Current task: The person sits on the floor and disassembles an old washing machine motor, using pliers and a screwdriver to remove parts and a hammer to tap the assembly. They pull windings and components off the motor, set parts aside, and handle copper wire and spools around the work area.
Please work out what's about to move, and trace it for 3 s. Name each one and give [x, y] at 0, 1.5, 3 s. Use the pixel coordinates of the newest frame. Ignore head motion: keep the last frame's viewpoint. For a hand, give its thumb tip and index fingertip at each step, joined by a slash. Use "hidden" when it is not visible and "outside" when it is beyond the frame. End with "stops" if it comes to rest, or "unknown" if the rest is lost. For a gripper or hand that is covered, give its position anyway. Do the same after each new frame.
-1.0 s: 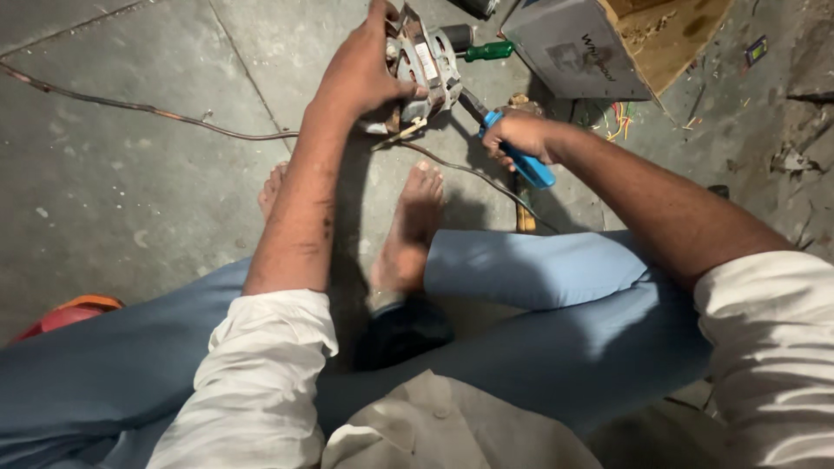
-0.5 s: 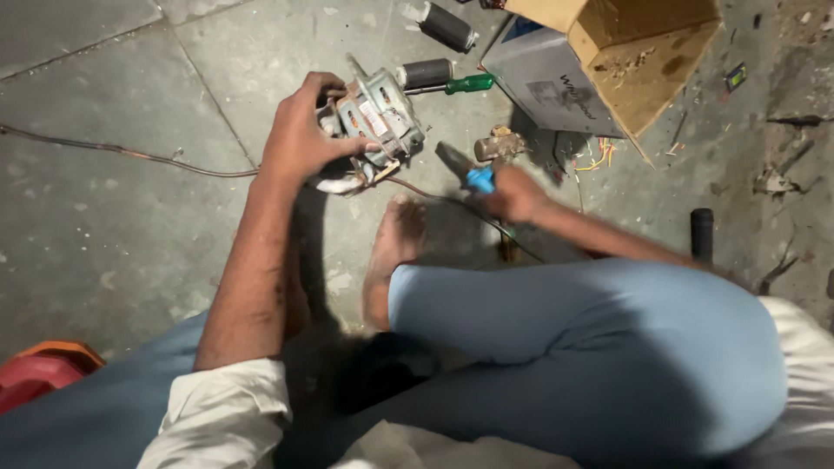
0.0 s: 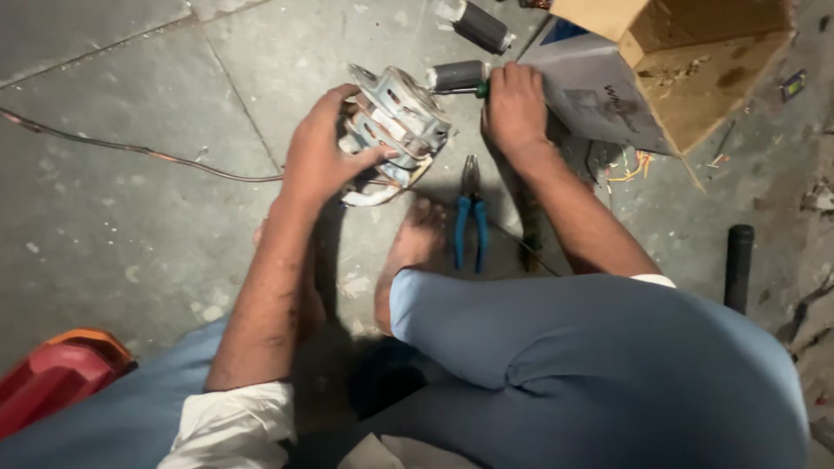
metal washing machine motor: [394, 129] [420, 140] [420, 140]
blue-handled pliers: [470, 212] [464, 208] [566, 134]
green-handled screwdriver: [480, 90] [420, 14] outside
left hand: [393, 152]/[355, 88] outside [483, 39]/[498, 20]
right hand: [488, 103]/[494, 72] [451, 246]/[486, 221] [520, 194]/[525, 176]

